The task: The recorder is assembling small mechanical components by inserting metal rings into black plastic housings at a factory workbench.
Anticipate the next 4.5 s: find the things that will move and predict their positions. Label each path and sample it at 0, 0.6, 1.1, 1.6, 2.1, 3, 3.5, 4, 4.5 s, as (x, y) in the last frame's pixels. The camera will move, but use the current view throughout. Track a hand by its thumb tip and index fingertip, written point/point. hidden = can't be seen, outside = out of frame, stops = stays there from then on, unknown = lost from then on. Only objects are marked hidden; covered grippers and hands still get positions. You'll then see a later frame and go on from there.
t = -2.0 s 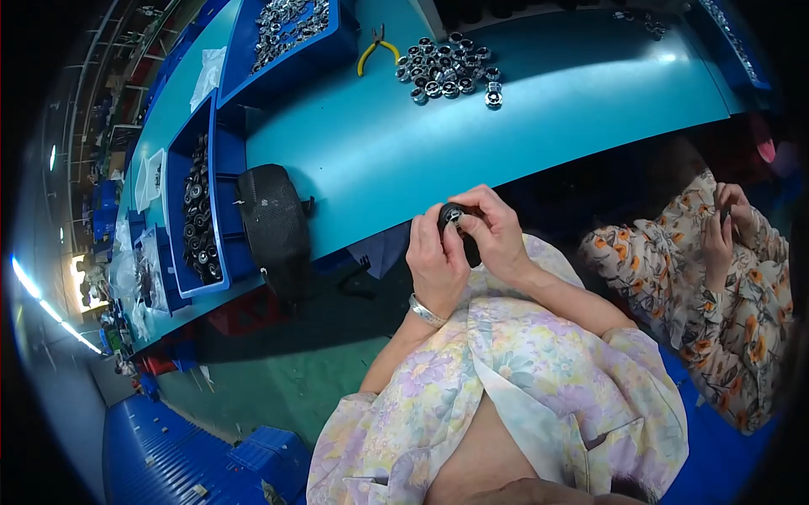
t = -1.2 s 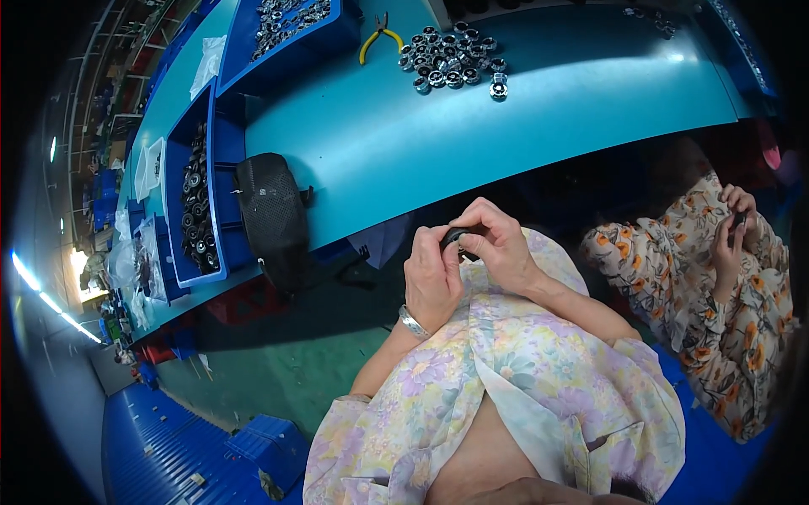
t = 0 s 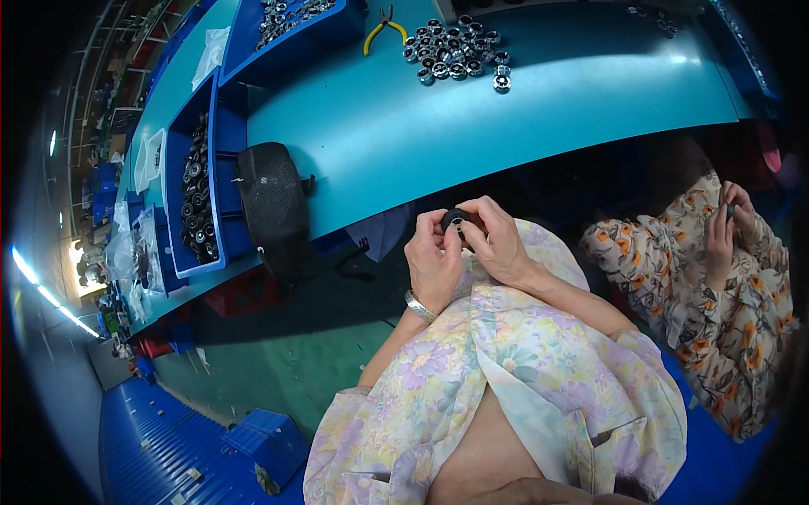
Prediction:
left hand: (451, 228)/(447, 217) (453, 223)/(449, 218) (453, 225)/(460, 222) (450, 225)/(457, 224) (463, 237)/(451, 216) (482, 234)/(462, 203) (182, 206)/(150, 215) (441, 159)/(439, 141) (458, 147)/(455, 135)
right hand: (470, 224)/(465, 212) (472, 223)/(464, 213) (474, 215)/(463, 209) (468, 238)/(460, 206) (467, 240)/(462, 207) (492, 210)/(453, 218) (507, 214)/(472, 217) (490, 178)/(482, 172) outside

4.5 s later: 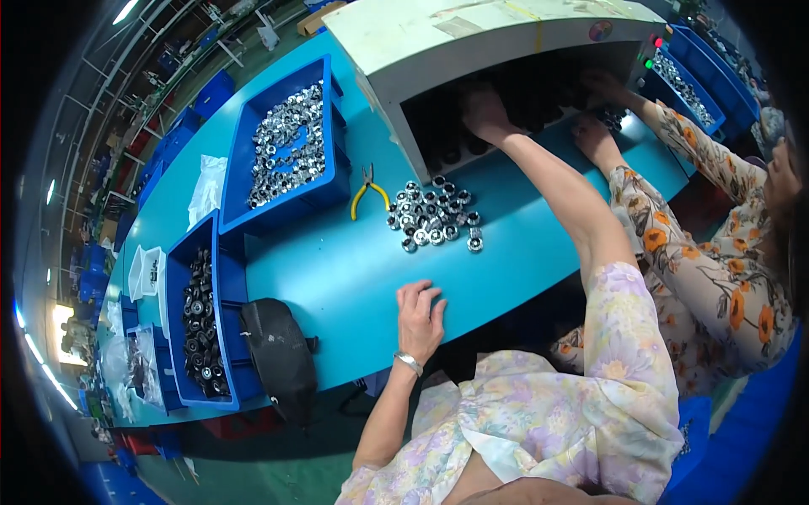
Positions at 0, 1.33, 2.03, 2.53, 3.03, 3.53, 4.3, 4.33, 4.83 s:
black rubber tire ring: hidden (466, 149) (448, 326) (445, 338) (456, 352) (448, 354) (446, 359) (445, 359) (435, 349)
left hand: (443, 303)/(439, 293) (436, 296)/(433, 289) (445, 334)/(447, 331) (451, 350)/(440, 346) (466, 366)/(447, 341) (459, 365)/(443, 340) (449, 370)/(439, 347) (450, 370)/(439, 348) (438, 356)/(429, 335)
right hand: (467, 106)/(464, 96) (469, 140)/(464, 140) (456, 319)/(450, 316) (460, 335)/(450, 332) (476, 348)/(443, 342) (463, 347)/(460, 354) (455, 357)/(446, 349) (455, 357)/(446, 351) (480, 265)/(471, 250)

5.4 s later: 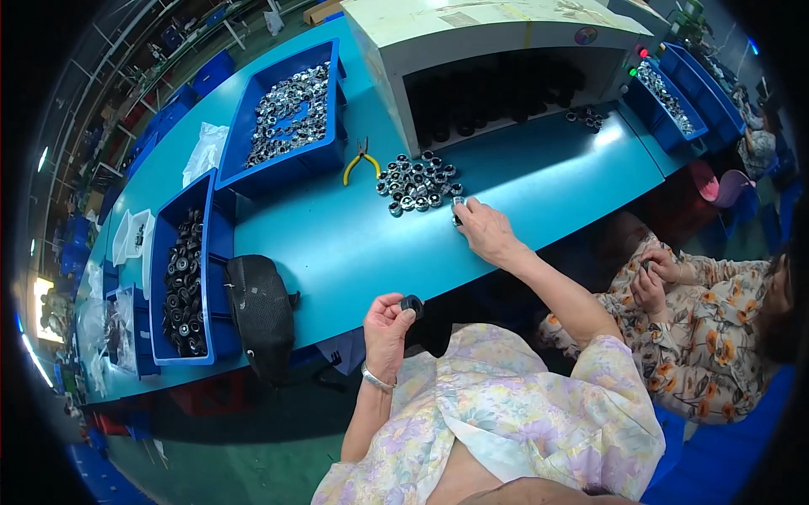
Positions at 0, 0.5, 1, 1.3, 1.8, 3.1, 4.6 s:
chrome metal hub ring: (458, 217) (435, 271) (425, 306) (428, 310) (422, 313) (411, 305) (422, 315)
left hand: (413, 311)/(401, 296) (409, 299)/(406, 283) (428, 309)/(419, 290) (431, 312)/(425, 291) (429, 315)/(422, 292) (409, 307)/(404, 297) (413, 312)/(414, 305)
right hand: (464, 229)/(462, 216) (446, 279)/(444, 260) (437, 313)/(433, 297) (436, 316)/(432, 302) (434, 315)/(432, 292) (420, 311)/(415, 293) (427, 332)/(415, 300)

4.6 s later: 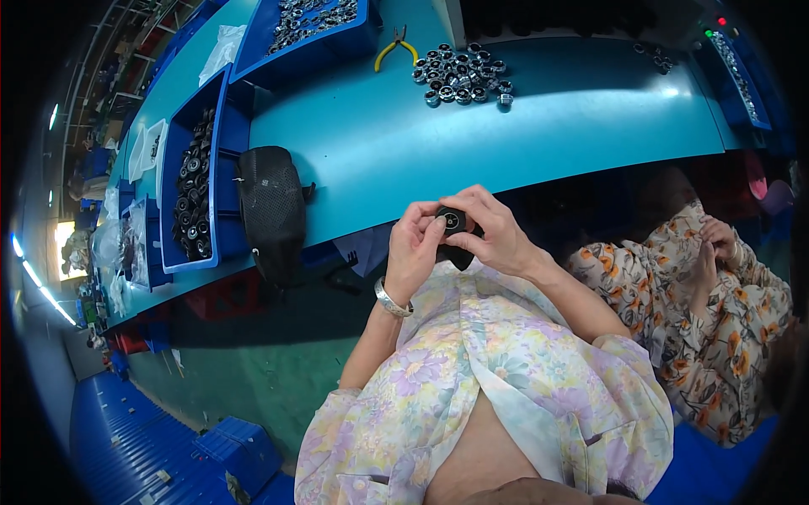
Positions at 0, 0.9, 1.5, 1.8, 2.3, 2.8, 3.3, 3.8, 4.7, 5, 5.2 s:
black rubber tire ring: (450, 221) (455, 218) (472, 228) (472, 231) (456, 225) (450, 226) (456, 234) (460, 240) (457, 247) (462, 250) (465, 233)
chrome metal hub ring: (450, 221) (455, 218) (472, 228) (472, 231) (455, 225) (452, 226) (456, 234) (460, 240) (457, 247) (462, 251) (466, 233)
left hand: (440, 216)/(442, 208) (438, 218)/(448, 220) (489, 248)/(470, 209) (488, 247)/(468, 215) (470, 242)/(455, 207) (422, 218)/(462, 208) (429, 224)/(467, 217) (445, 235)/(453, 244) (443, 237)/(451, 250) (450, 240)/(455, 252) (455, 236)/(457, 238)
right hand: (452, 242)/(444, 203) (455, 239)/(455, 202) (499, 228)/(456, 227) (498, 221)/(457, 231) (497, 219)/(461, 218) (449, 251)/(453, 206) (452, 254)/(456, 218) (457, 267)/(456, 221) (461, 264)/(454, 234) (467, 238)/(459, 240) (474, 226)/(465, 225)

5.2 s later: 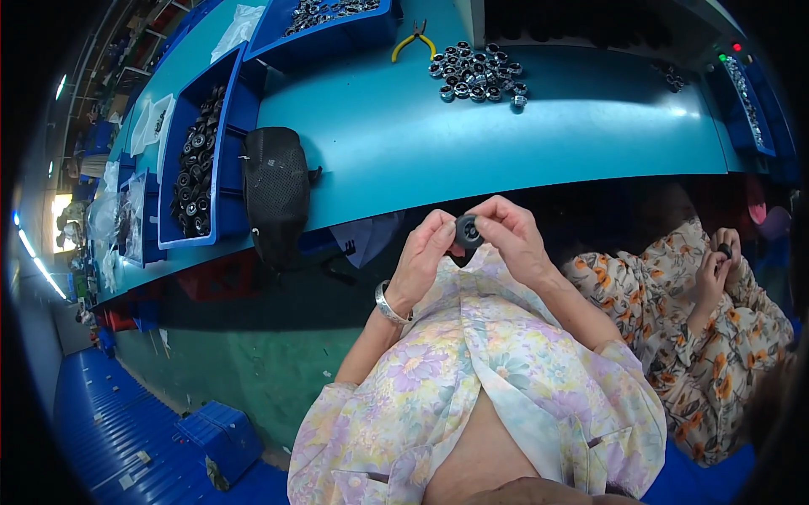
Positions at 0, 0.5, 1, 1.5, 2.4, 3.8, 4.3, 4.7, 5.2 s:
left hand: (459, 233)/(461, 235) (483, 250)/(471, 209) (483, 261)/(474, 222) (481, 255)/(481, 221) (194, 165)/(164, 160) (450, 179)/(445, 155) unknown
right hand: (479, 224)/(469, 223) (495, 217)/(464, 222) (494, 226)/(462, 235) (479, 231)/(468, 231) (493, 232)/(470, 230) outside outside outside (525, 100)/(529, 96)

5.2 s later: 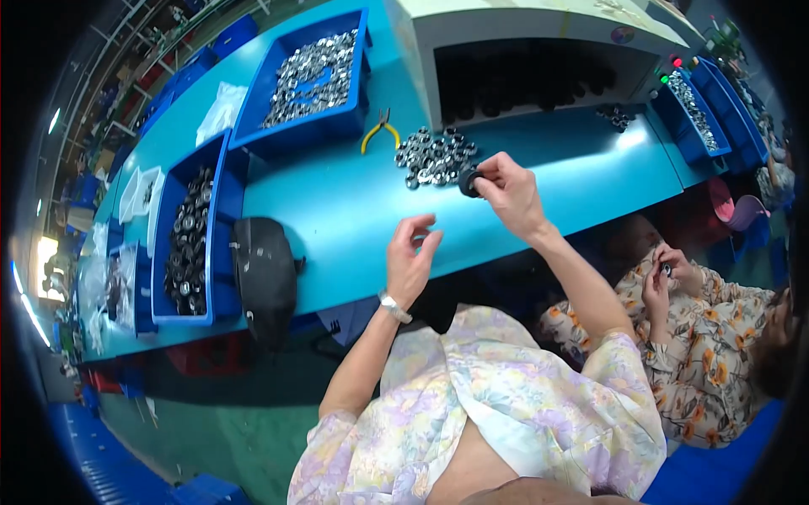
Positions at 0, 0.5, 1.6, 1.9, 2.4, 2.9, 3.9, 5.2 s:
black rubber tire ring: (470, 183) (433, 257) (436, 262) (435, 269) (433, 275) (433, 276) (434, 281) (433, 259)
chrome metal hub ring: (475, 183) (475, 183) (475, 183) (475, 183) (475, 183) (475, 183) (475, 183) (471, 236)
left hand: (439, 235)/(432, 220) (430, 265)/(434, 261) (433, 276)/(419, 260) (436, 281)/(421, 265) (437, 289)/(422, 273) (443, 292)/(427, 277) (441, 297)/(435, 267) (435, 272)/(427, 239)
right hand: (479, 180)/(483, 175) (445, 251)/(445, 245) (442, 260)/(434, 252) (441, 266)/(430, 257) (442, 273)/(433, 269) (439, 280)/(440, 284) (442, 279)/(446, 287) (471, 248)/(481, 220)

